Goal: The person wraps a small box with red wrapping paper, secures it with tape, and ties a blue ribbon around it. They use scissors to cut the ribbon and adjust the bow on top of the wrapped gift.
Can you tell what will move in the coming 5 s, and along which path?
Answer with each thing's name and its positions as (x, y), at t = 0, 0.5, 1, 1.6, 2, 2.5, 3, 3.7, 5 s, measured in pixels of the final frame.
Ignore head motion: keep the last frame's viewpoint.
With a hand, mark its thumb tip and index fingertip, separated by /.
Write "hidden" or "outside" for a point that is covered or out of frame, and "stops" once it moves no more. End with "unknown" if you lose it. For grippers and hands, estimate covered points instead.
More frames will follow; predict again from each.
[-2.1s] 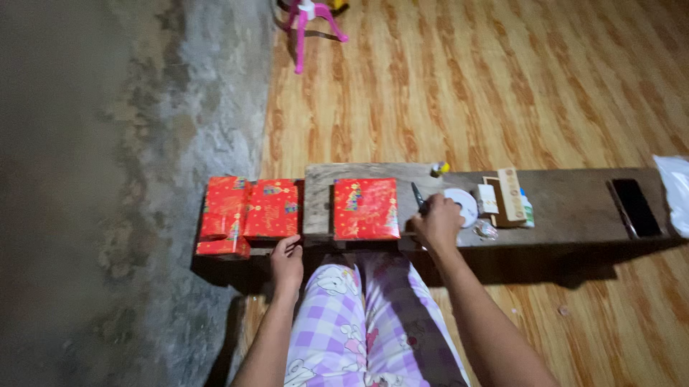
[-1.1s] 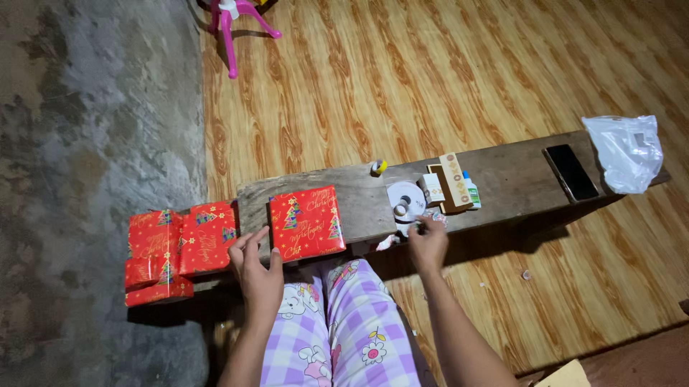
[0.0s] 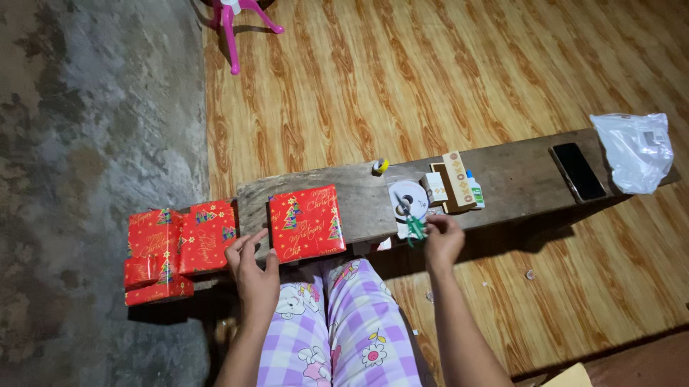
green-handled scissors: (415, 227) (417, 219) (398, 220) (398, 224) stops
small clear tape roll: (402, 211) (402, 211) (402, 211) (414, 200) (422, 221) (413, 226) hidden hidden hidden
right hand: (429, 225)/(429, 219) (431, 222)/(430, 215) (404, 219)/(404, 215) (410, 205)/(416, 193) (420, 225)/(428, 214) (408, 232)/(414, 221) (406, 214)/(413, 206) (403, 208)/(405, 198) (397, 207)/(400, 206)

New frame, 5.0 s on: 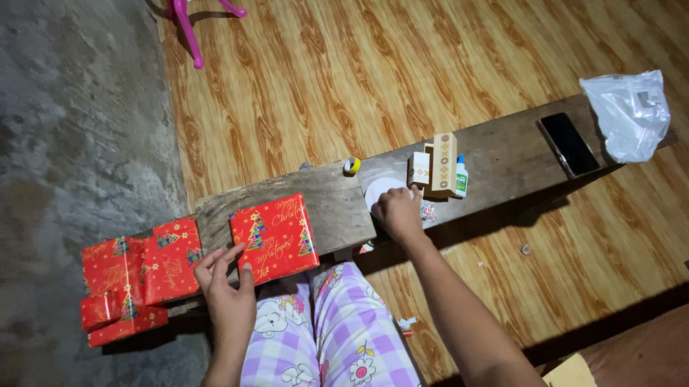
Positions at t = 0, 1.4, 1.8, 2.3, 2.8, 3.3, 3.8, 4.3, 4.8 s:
white spool of blue ribbon: (384, 196) (384, 196) (384, 196) (386, 197) (422, 187) (419, 186) (419, 186) (419, 182) (448, 176)
small patterned cardboard box: (439, 166) (482, 158) (484, 166) stops
small colorful wrapped roll: (427, 213) (427, 213) hidden hidden hidden (435, 215) (462, 201) (482, 207) (482, 207)
left hand: (248, 267)/(241, 248) (234, 271)/(227, 250) (235, 273)/(227, 252) (237, 271)/(223, 251) (233, 273)/(219, 254) (230, 273)/(217, 253) (229, 272)/(218, 253) (236, 271)/(226, 249) (233, 268)/(223, 247)
right hand: (380, 206)/(383, 204) (475, 182)/(482, 150) (419, 199)/(419, 179) (389, 214)/(389, 200) (431, 196)/(432, 181) (432, 225)/(443, 198) (460, 206)/(474, 192) (405, 207)/(406, 185) (437, 196)/(434, 176)

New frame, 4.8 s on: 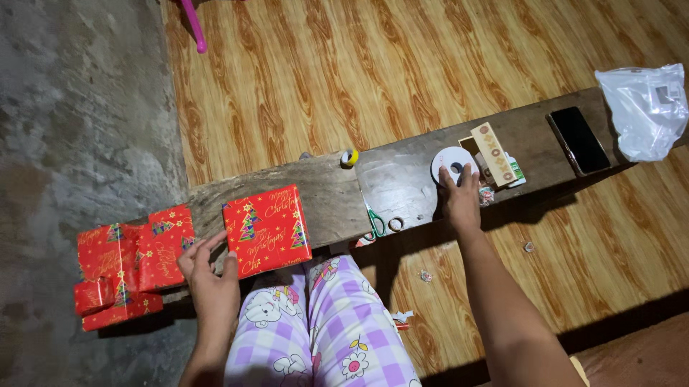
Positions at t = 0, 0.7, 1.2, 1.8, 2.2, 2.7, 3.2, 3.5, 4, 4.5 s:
white spool of blue ribbon: (454, 168) (458, 180) (458, 180) (428, 168) (316, 289) (274, 375) outside outside outside outside
left hand: (233, 255)/(223, 234) (253, 247)/(237, 227) (241, 250)/(217, 229) (220, 255)/(201, 232) (328, 268)/(316, 234) (291, 339)/(298, 302) (264, 360)/(277, 331) (237, 358)/(242, 326) outside/(218, 342) outside/(213, 348)
right hand: (443, 188)/(440, 168) (334, 228)/(329, 210) (418, 187)/(419, 175) (423, 190)/(433, 171) (348, 308)/(338, 284) (331, 325)/(325, 324) (371, 293)/(374, 296) (394, 269)/(397, 272) (587, 356)/(580, 365) outside

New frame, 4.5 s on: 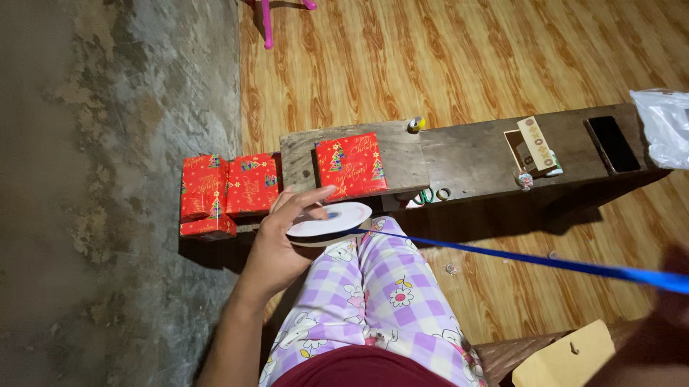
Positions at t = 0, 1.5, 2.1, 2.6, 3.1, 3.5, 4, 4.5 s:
white spool of blue ribbon: (328, 223) (295, 227) (331, 222) (309, 211) (290, 193) (303, 181) (304, 181) (299, 187)
left hand: (340, 244)/(332, 191) (291, 219)/(290, 211) (336, 174)/(342, 175) (325, 172)/(326, 177) (303, 160)/(304, 163) (324, 154)/(328, 156) (329, 156)/(330, 160) (331, 158)/(337, 159)
right hand: outside (460, 183)/(464, 179) (362, 168)/(365, 160) (373, 147)/(374, 139) (389, 145)/(389, 138) (339, 150)/(334, 148) (352, 156)/(352, 156) (361, 133)/(361, 135)

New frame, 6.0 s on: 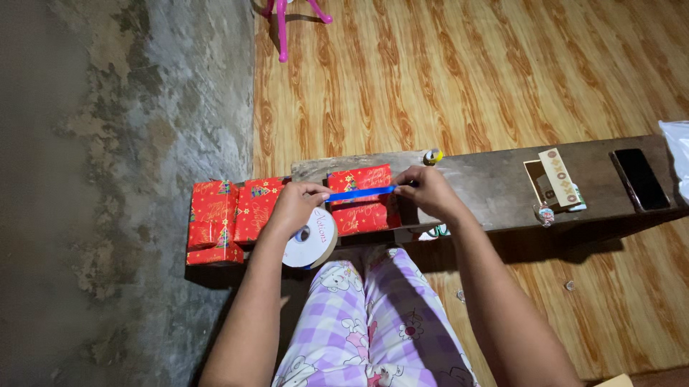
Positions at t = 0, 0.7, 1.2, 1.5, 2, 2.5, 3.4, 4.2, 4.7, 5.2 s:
white spool of blue ribbon: (307, 236) (314, 245) (293, 252) (309, 246) (352, 233) (355, 235) (357, 233) (357, 231) (352, 232) (347, 251)
left hand: (327, 197)/(330, 195) (351, 209)/(350, 208) (337, 213)/(337, 210) (350, 203)/(353, 201) (369, 180)/(364, 178) (369, 183)/(366, 177) (369, 178)/(363, 167) (359, 171)/(362, 179) (353, 175)/(358, 180) (364, 189)/(369, 191)
right hand: (395, 192)/(392, 185) (369, 199)/(368, 194) (393, 186)/(393, 181) (391, 174)/(392, 170) (381, 168)/(384, 163) (377, 170)/(384, 166) (379, 167)/(382, 165) (388, 172)/(390, 164) (387, 180)/(385, 171) (394, 204)/(398, 203)

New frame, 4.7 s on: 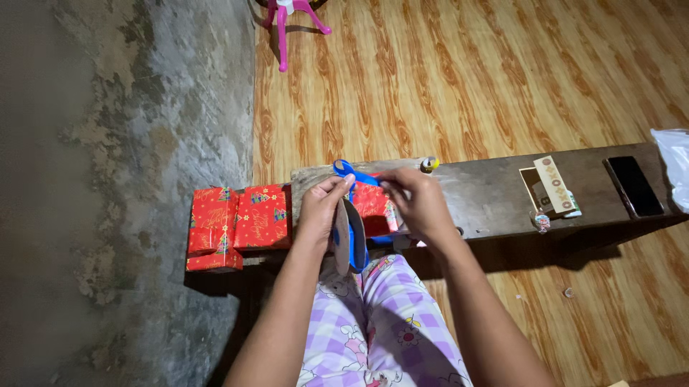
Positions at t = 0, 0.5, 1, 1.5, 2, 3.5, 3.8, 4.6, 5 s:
white spool of blue ribbon: (349, 235) (344, 254) (343, 253) (343, 254) (358, 251) (359, 253) (361, 251) (363, 250) (358, 254)
left hand: (350, 179)/(355, 184) (361, 193)/(365, 195) (355, 190)/(361, 194) (354, 190)/(360, 194) (357, 191)/(362, 191) (363, 191)/(367, 190) (356, 188)/(361, 191) stops
right hand: (383, 184)/(381, 175) (390, 207)/(394, 206) (382, 213)/(381, 202) (378, 212)/(377, 211) (382, 187)/(392, 179) (375, 182)/(391, 179) (383, 186)/(384, 167) (375, 186)/(377, 168) (372, 194)/(377, 189)

